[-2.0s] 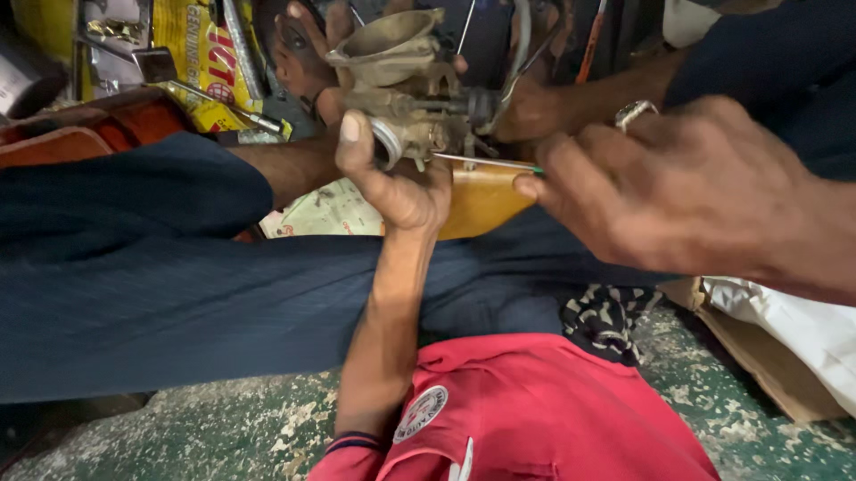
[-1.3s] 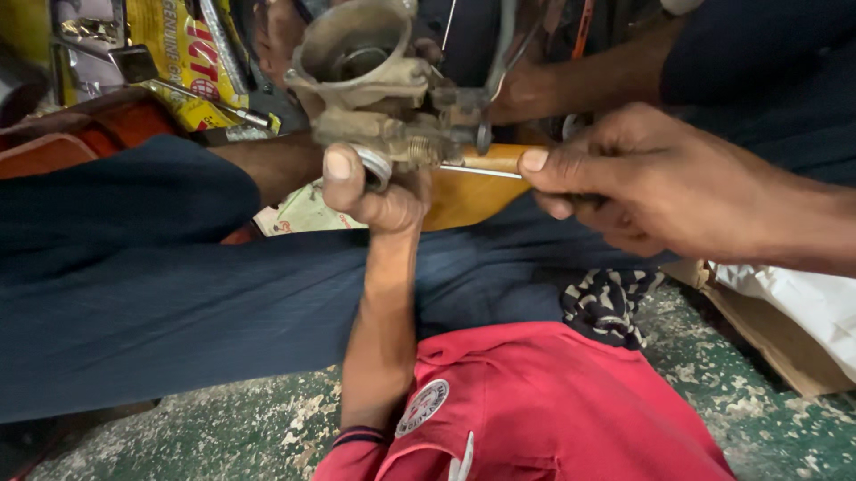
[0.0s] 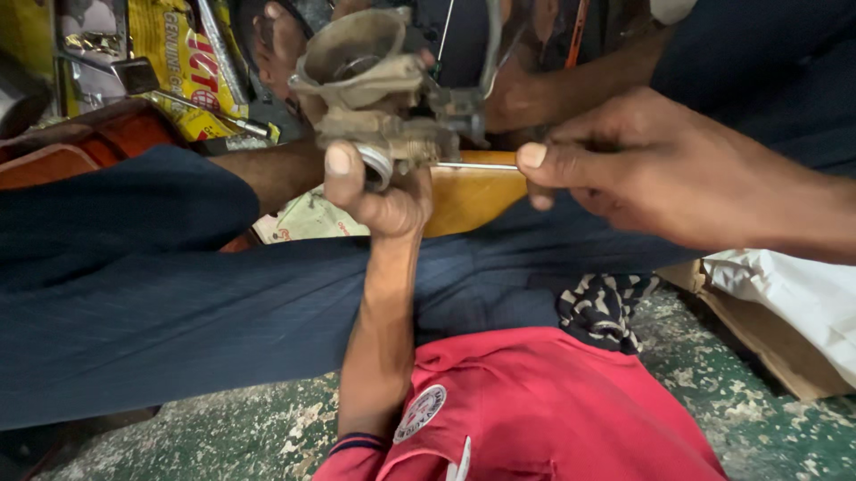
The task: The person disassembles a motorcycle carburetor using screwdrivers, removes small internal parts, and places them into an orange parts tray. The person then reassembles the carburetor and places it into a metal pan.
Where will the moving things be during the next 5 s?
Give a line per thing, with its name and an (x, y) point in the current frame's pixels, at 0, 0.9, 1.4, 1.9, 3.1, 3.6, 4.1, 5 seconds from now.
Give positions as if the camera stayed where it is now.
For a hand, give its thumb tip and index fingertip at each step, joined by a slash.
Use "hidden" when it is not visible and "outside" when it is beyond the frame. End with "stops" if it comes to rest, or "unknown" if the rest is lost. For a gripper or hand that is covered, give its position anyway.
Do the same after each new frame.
grimy metal carburetor: (381, 96) (364, 88) (382, 85) (381, 79) (368, 81) (375, 87) stops
small green-handled screwdriver: (522, 168) (505, 159) (524, 156) (517, 151) (512, 152) (536, 187) (511, 181) (503, 173)
left hand: (341, 154)/(353, 80) (309, 130)/(343, 65) (361, 150)/(338, 62) (331, 133)/(359, 71) (304, 133)/(348, 61) (287, 121)/(357, 46) (296, 129)/(373, 58) (307, 123)/(359, 64)
right hand: (527, 168)/(545, 187) (524, 184)/(569, 145) (528, 179)/(562, 139) (534, 179)/(559, 117) (501, 170)/(522, 148) (548, 219)/(560, 156) (525, 220)/(532, 153) (531, 207)/(529, 141)

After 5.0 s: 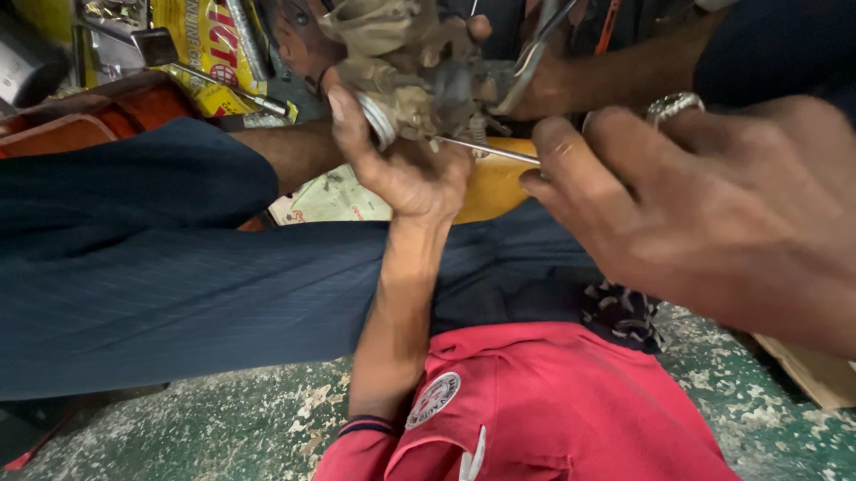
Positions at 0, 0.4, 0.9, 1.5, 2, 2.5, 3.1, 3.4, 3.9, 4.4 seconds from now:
grimy metal carburetor: (404, 69) (419, 68) (425, 57) (419, 64) (411, 61) (409, 59) (417, 60) (420, 69) (418, 70) (412, 69)
small green-handled screwdriver: (535, 160) (534, 145) (535, 124) (545, 130) (559, 135) (519, 146) (558, 130) (571, 145) (539, 156) (548, 160)
left hand: (330, 101)/(385, 41) (347, 99)/(409, 38) (360, 93)/(409, 36) (371, 113)/(403, 49) (342, 106)/(375, 40) (327, 98)/(398, 23) (381, 132)/(402, 59) (403, 149)/(410, 76) (337, 113)/(388, 47) (335, 118)/(365, 50)
right hand: (563, 198)/(566, 128) (593, 153)/(572, 128) (599, 121)/(601, 74) (564, 131)/(561, 103) (545, 160)/(549, 102) (599, 148)/(577, 95) (577, 139)/(574, 115) (590, 134)/(614, 179) (579, 189)/(565, 129) (581, 195)/(576, 133)

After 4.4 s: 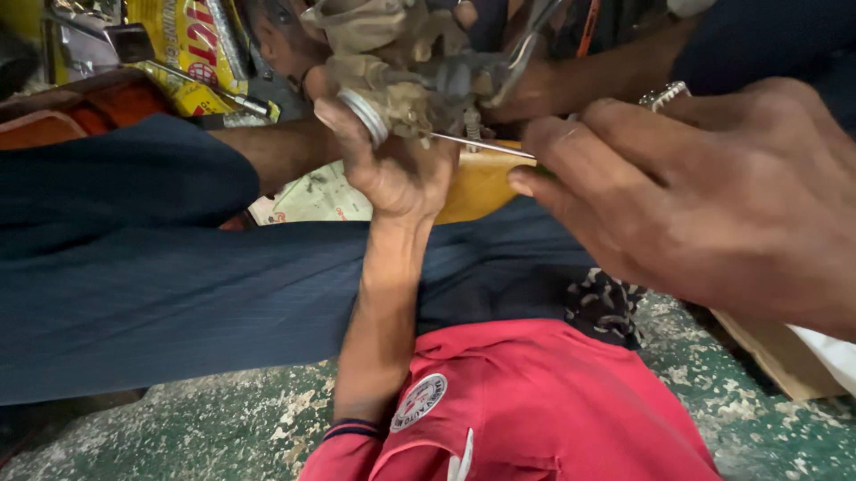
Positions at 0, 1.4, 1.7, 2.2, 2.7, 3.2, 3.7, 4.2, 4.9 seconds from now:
grimy metal carburetor: (395, 69) (421, 67) (418, 68) (419, 66) (431, 66) (429, 66) (423, 67) stops
small green-handled screwdriver: (528, 156) (560, 139) (553, 139) (554, 155) (569, 143) (583, 136) (579, 138) (550, 161) (557, 134)
left hand: (316, 117)/(347, 50) (373, 117)/(405, 57) (374, 125)/(405, 61) (337, 102)/(404, 41) (398, 122)/(407, 58) (392, 123)/(414, 72) (383, 118)/(414, 61) (332, 101)/(396, 39) (383, 111)/(407, 60)
right hand: (560, 191)/(555, 130) (581, 167)/(588, 126) (575, 158)/(583, 131) (556, 185)/(551, 120) (580, 168)/(598, 124) (581, 168)/(595, 108) (587, 180)/(604, 139) (568, 198)/(578, 128) (581, 164)/(605, 121)

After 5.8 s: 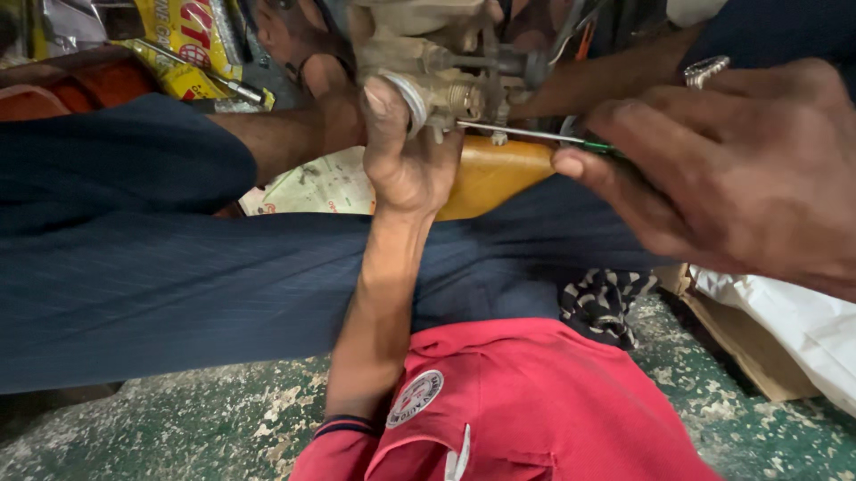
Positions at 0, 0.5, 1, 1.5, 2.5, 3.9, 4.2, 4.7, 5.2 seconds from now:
grimy metal carburetor: (428, 60) (425, 58) (424, 55) (423, 56) (471, 64) (551, 16) (549, 5) (345, 37) (407, 30)
small green-handled screwdriver: (578, 142) (561, 148) (566, 138) (575, 130) (576, 150) (551, 145) (567, 178) (518, 43) hidden
left hand: (377, 100)/(410, 43) (346, 82)/(403, 29) (364, 92)/(413, 32) (378, 97)/(408, 46) (431, 107)/(415, 33) (529, 78)/outside (535, 71)/outside (329, 50)/(275, 31) (345, 64)/(363, 23)
right hand: (583, 173)/(612, 130) (595, 159)/(604, 106) (590, 167)/(613, 113) (574, 172)/(589, 128) (602, 164)/(576, 148) (663, 139)/(656, 108) (708, 114)/(658, 123) (544, 46)/(549, 34) (456, 28)/(463, 6)

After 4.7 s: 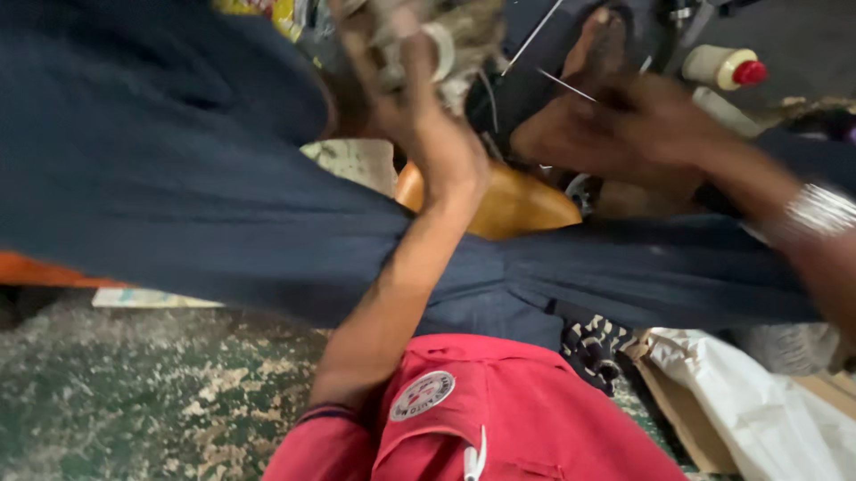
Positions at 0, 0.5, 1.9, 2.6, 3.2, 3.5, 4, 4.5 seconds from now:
grimy metal carburetor: (435, 40) (476, 55) (518, 30) (568, 105) (486, 33) (492, 34) (510, 27) (508, 19)
small green-handled screwdriver: (591, 99) hidden hidden (482, 2) hidden hidden hidden hidden
long orange-shafted screwdriver: hidden hidden (693, 175) (776, 97) (611, 253) (617, 247) (640, 243) (646, 237)
left hand: (425, 45)/(363, 11) (414, 64)/(432, 35) (433, 16)/outside (456, 112)/(527, 43) (393, 37)/outside (385, 35)/outside (399, 25)/outside (411, 20)/outside
right hand: (582, 111)/(584, 103) (493, 70)/(504, 55) (676, 181)/(668, 121) (740, 214)/(728, 177) (721, 309)/(702, 277) (720, 324)/(693, 296) (750, 324)/(715, 298) (780, 329)/(731, 297)

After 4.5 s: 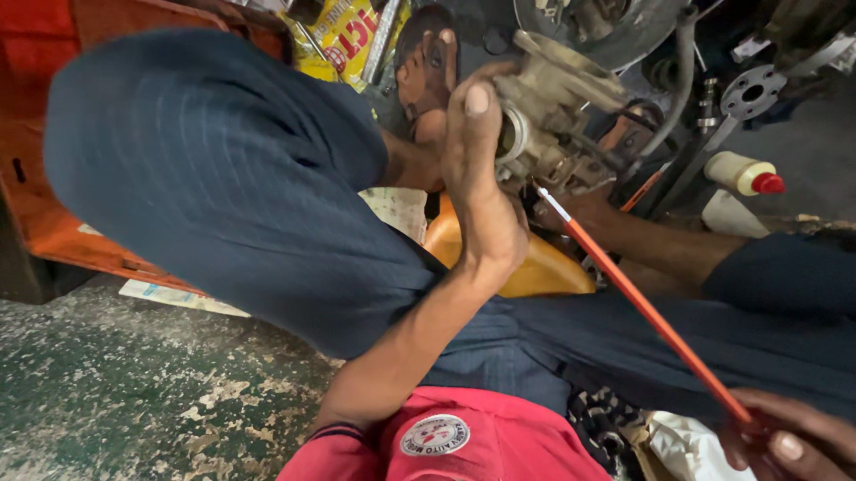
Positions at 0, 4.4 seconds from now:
grimy metal carburetor: (555, 114) (531, 70)
long orange-shafted screwdriver: (658, 323) (667, 221)
left hand: (473, 103)/(509, 82) (495, 74)/(482, 51)
right hand: (788, 441)/(739, 398) (736, 288)/(736, 261)

